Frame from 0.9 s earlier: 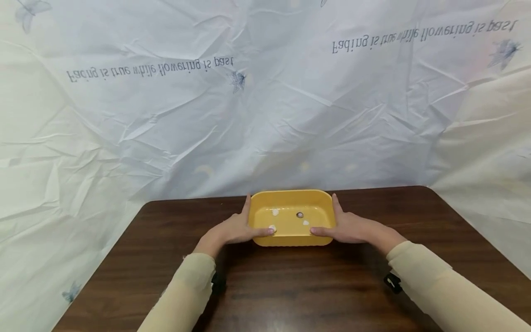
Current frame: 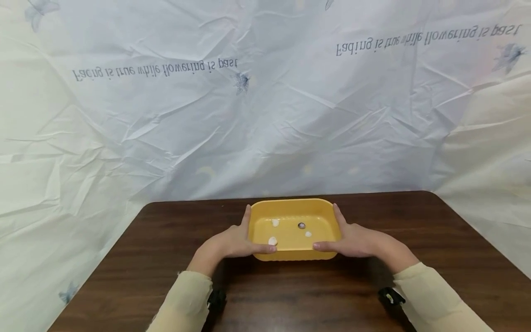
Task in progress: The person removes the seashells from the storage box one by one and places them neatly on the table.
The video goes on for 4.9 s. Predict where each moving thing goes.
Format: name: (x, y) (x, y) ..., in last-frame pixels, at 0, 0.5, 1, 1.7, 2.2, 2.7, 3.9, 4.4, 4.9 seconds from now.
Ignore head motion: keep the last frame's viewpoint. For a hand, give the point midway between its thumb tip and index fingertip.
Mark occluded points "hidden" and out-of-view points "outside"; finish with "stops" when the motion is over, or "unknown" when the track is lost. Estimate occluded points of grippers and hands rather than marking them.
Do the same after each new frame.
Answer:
white seashell: (275, 222) (275, 223) (275, 223) (275, 223) (276, 226) (276, 227) (262, 284) (256, 292) (257, 294)
right hand: (330, 225) (331, 224) (308, 194) (274, 223) (276, 229) (276, 231) (260, 292) (254, 300) (251, 291)

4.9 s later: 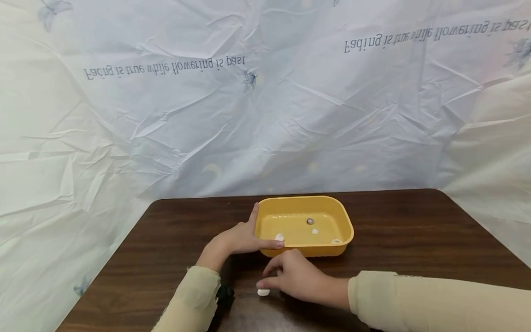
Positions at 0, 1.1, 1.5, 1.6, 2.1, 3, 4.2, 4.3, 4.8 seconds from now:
large white seashell: (280, 237) (280, 237) (280, 237) (280, 237) (279, 235) (280, 229) (280, 225) stops
right hand: (259, 287) (281, 231) (278, 238) (277, 239) (280, 241) (285, 232) (288, 230) (286, 230) (281, 228)

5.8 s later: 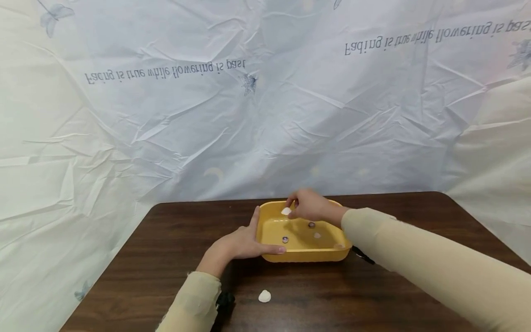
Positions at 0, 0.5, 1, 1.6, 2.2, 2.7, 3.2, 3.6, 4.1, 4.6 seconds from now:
large white seashell: (286, 211) (291, 208) (290, 269) (288, 296) stops
right hand: (288, 216) (294, 215) (293, 277) (291, 304) (290, 302) (289, 268) (315, 230) (314, 238) (324, 247) (305, 231)

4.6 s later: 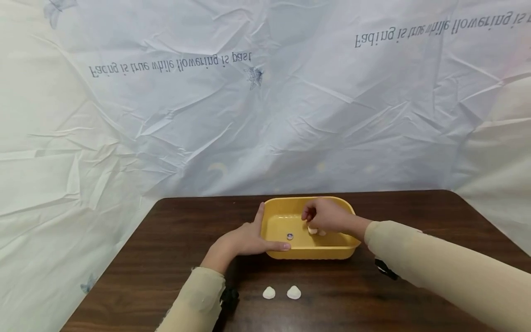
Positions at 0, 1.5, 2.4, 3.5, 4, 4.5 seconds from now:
small white seashell: hidden (318, 217) (306, 277) (311, 292) stops
right hand: (310, 228) (319, 220) (306, 276) (306, 288) (288, 224) (287, 236)

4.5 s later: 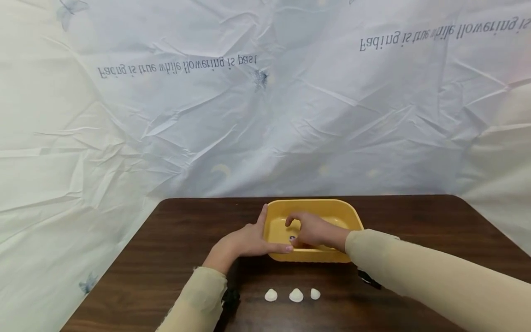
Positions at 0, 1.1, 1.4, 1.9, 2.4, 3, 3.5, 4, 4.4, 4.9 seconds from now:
small white seashell with purple inside: (292, 239) (292, 234) (289, 224) (284, 217) (262, 241) (250, 297) stops
right hand: (290, 238) (291, 238) (290, 230) (285, 222) (263, 250) (250, 304) (252, 305) (254, 304) (248, 291) (286, 220)

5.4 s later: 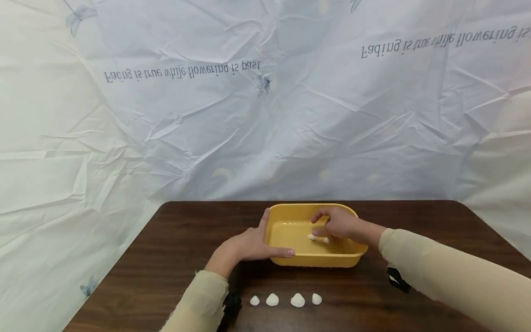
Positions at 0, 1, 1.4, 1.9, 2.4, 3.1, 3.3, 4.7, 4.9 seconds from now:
white seashell with purple inside: (312, 237) (307, 239) (307, 239) (307, 237) (307, 237) (308, 234) (311, 238) (333, 297) (334, 297)
right hand: (313, 231) (311, 241) (309, 245) (310, 243) (309, 242) (311, 240) (314, 244) (333, 304) (334, 305)

